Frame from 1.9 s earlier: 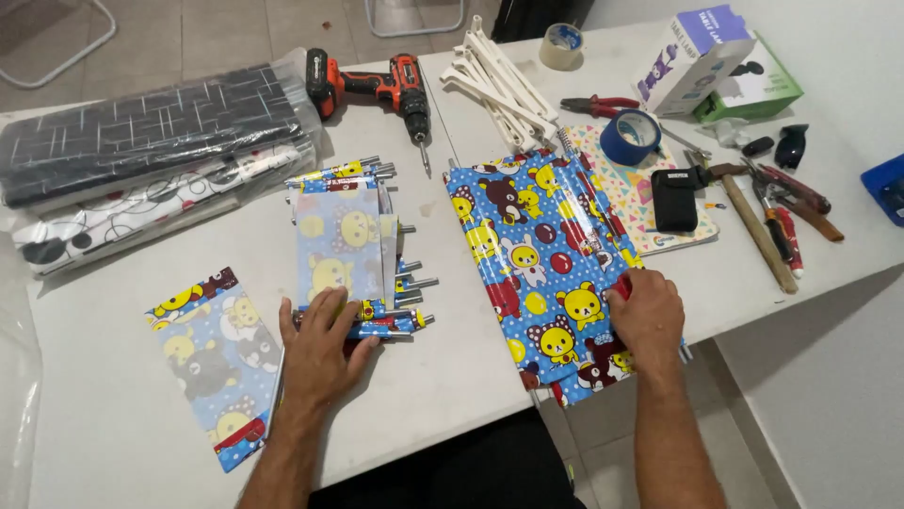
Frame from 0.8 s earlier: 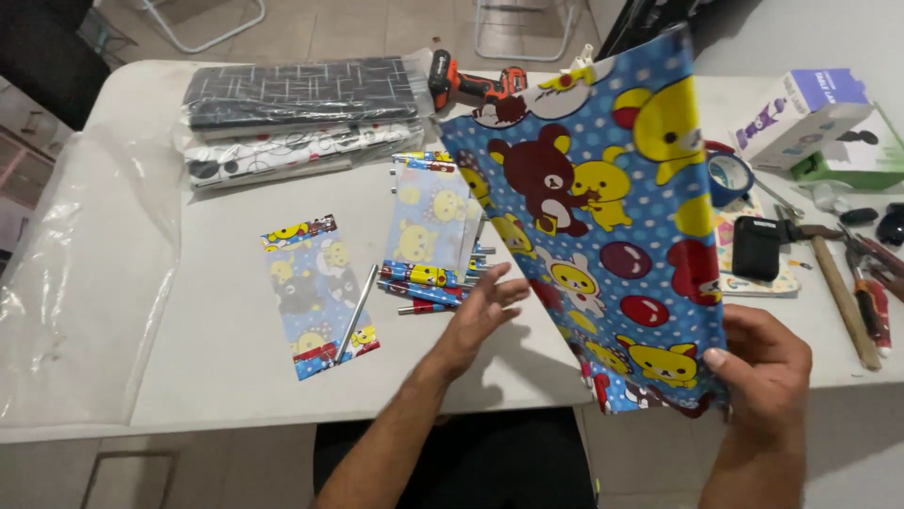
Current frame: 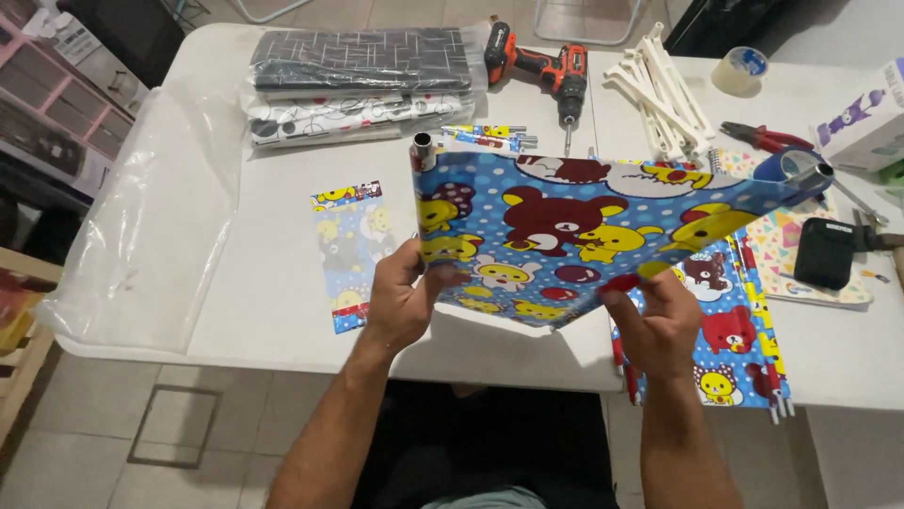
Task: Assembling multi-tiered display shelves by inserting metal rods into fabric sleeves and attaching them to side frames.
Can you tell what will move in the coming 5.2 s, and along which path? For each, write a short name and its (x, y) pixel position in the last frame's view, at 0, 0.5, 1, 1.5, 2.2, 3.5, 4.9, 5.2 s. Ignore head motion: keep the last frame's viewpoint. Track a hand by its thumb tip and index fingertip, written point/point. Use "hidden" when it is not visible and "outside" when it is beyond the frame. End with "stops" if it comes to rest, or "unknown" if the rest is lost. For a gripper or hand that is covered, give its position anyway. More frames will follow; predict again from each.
blue cartoon fabric panel with rods: (565, 240) (552, 230) (542, 236) (466, 281) (432, 285) (432, 293) (415, 301) (406, 293)
white plastic side frame: hidden hidden hidden hidden (651, 88) (598, 307) (574, 321) (570, 311)
left hand: (463, 265)/(460, 258) (451, 263)/(452, 261) (443, 270)/(446, 266) (422, 218)/(436, 204) (431, 243)/(429, 228) (541, 234)/(544, 235) (525, 236)/(532, 246) (527, 233)/(531, 243)
right hand: (609, 290)/(619, 279) (589, 296)/(603, 287) (586, 303)/(600, 295) (487, 379)/(491, 379) (662, 112)/(671, 100) (596, 272)/(598, 243) (571, 279)/(580, 233) (555, 267)/(571, 225)

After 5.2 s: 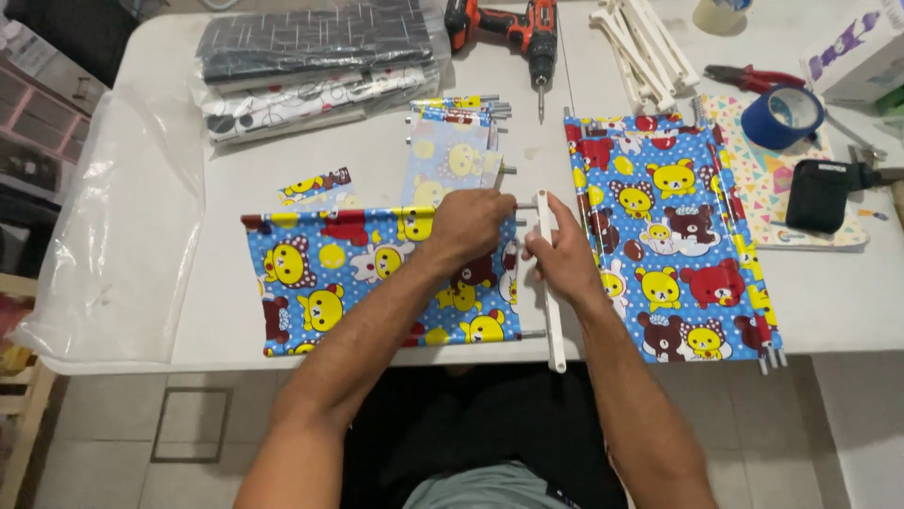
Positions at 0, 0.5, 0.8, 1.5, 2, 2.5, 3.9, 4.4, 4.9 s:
blue cartoon fabric panel with rods: (384, 279) (395, 280) (389, 272) (388, 281) (395, 272) (385, 182) (539, 219) (536, 220) (473, 269)
white plastic side frame: (551, 280) (544, 270) (548, 269) (544, 268) (549, 261) (559, 285) (488, 298) (488, 297) (321, 306)
left hand: (501, 204)/(507, 213) (540, 331)/(534, 332) (532, 332)/(528, 330) (545, 333)/(538, 333) (546, 363)/(549, 373) (439, 310)/(437, 298) (426, 287)/(424, 284) (428, 284)/(425, 280) (366, 211)/(382, 203)
right hand: (531, 236)/(546, 191) (538, 304)/(554, 273) (547, 293)/(552, 259) (547, 291)/(553, 258) (543, 291)/(552, 255) (558, 314)/(558, 316) (583, 286)/(584, 266) (574, 278)/(577, 263) (478, 373)/(470, 346)

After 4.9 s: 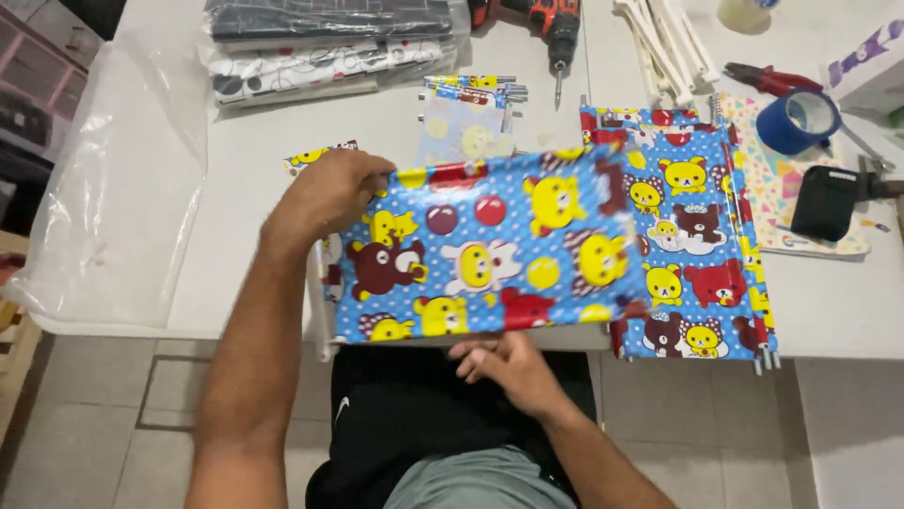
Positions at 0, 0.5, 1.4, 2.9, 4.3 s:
blue cartoon fabric panel with rods: (480, 250) (431, 260) (423, 258) (422, 277) (404, 220)
white plastic side frame: (323, 276) (298, 256) (292, 255) (285, 276) (273, 190)
white plastic side frame: hidden hidden (661, 116) (597, 305) (553, 261)
left hand: (376, 183)/(393, 176) (436, 262)/(440, 236) (487, 319)/(493, 304) (528, 201)/(526, 206) (537, 180)/(536, 176)
right hand: (476, 355)/(469, 329) (611, 230)/(607, 220) (651, 158)/(635, 130) (607, 243)/(614, 212) (543, 243)/(587, 191)

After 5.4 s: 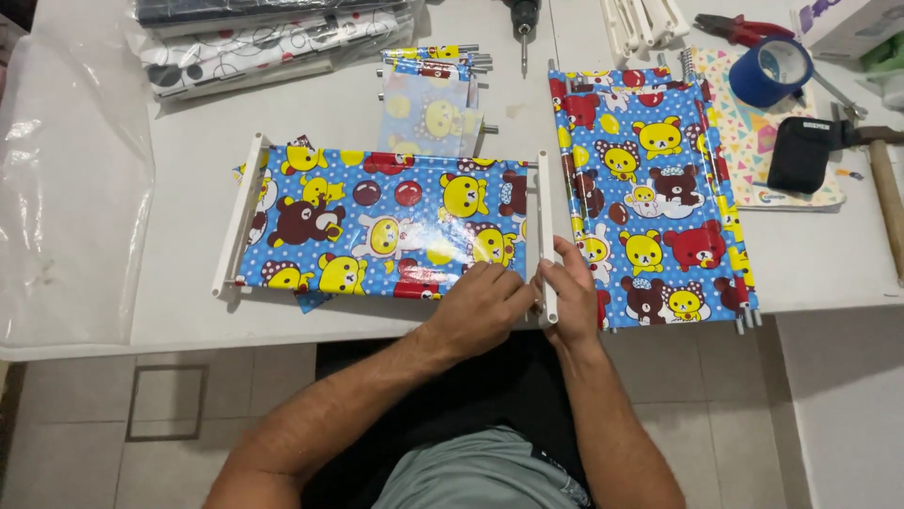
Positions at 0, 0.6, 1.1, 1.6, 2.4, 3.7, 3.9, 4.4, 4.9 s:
blue cartoon fabric panel with rods: (384, 226) (383, 232) (384, 240) (385, 239) (410, 257) (443, 247) (440, 271) (445, 274) (504, 217)
white plastic side frame: (239, 215) (237, 232) (236, 242) (237, 241) (220, 271) (183, 247) (167, 283) (193, 300) (264, 171)
white plastic side frame: (547, 238) (541, 229) (536, 232) (533, 230) (558, 214) (644, 258) (650, 282) (645, 295) (693, 266)
left hand: (526, 297)/(526, 293) (534, 290)/(532, 288) (533, 294)/(534, 290) (538, 302)/(531, 302) (229, 299)/(239, 278) (136, 192)/(145, 110) (94, 174)/(172, 153) (152, 222)/(171, 214) (287, 267)/(311, 279)
right hand: (543, 261)/(545, 235) (543, 256)/(543, 231) (544, 255)/(543, 235) (545, 255)/(541, 238) (589, 258)/(580, 245) (755, 155)/(724, 96) (780, 162)/(718, 171) (769, 179)/(729, 196) (782, 147)/(763, 136)

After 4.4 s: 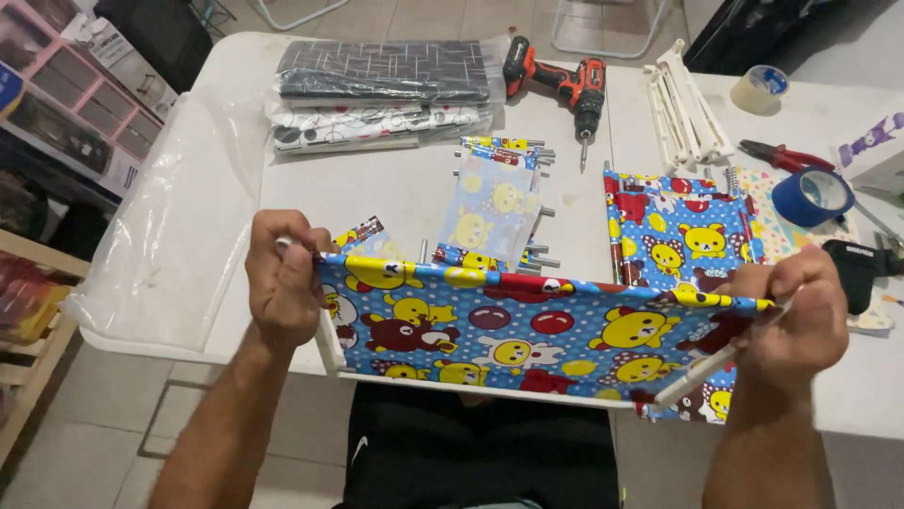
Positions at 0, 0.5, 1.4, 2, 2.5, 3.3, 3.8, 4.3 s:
blue cartoon fabric panel with rods: (516, 328) (567, 288) (304, 144) stops
blue cartoon fabric panel with rods: (681, 247) (681, 247) (681, 247) (681, 247) (699, 291) (733, 273) (681, 257) (663, 250)
white plastic side frame: (318, 314) (377, 221) (248, 238) stops
white plastic side frame: (720, 356) (754, 346) (412, 51) stops
left hand: (298, 248)/(307, 244) (366, 302)/(377, 318) (272, 259)/(271, 260) (511, 373)/(514, 354) (470, 385)/(474, 370) (500, 396)/(507, 384) (563, 285)/(564, 266) (501, 285)/(503, 268)
right hand: (817, 287)/(779, 298) (827, 262)/(809, 251) (576, 337)/(575, 324) (650, 343)/(656, 332) (759, 364)/(786, 367) (781, 349)/(802, 350) (777, 371)/(798, 344) (627, 304)/(643, 295)

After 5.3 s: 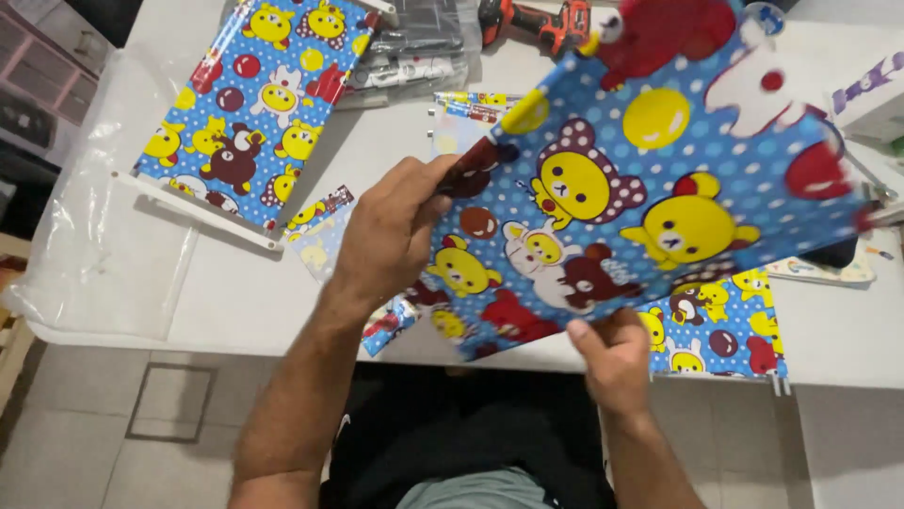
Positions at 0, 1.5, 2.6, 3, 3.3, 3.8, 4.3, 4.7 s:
blue cartoon fabric panel with rods: (607, 205) (443, 243) (439, 253) (436, 254) (433, 257) (435, 258) (433, 260) (423, 272)
white plastic side frame: hidden (707, 148) (606, 286) (601, 287) (602, 284) (594, 277) (590, 266) (585, 279)
left hand: (449, 195)/(462, 161) (485, 270)/(491, 248) (569, 201)/(568, 204) (566, 204)/(568, 207) (567, 209)/(564, 211) (563, 202)/(562, 201) (570, 329)/(567, 324) (569, 336)/(577, 318)
right hand: (574, 324)/(586, 303) (714, 213)/(717, 193) (610, 257)/(610, 213) (610, 253)/(609, 213) (602, 250)/(612, 208) (584, 249)/(604, 203) (587, 317)/(598, 290) (585, 300)/(588, 268)

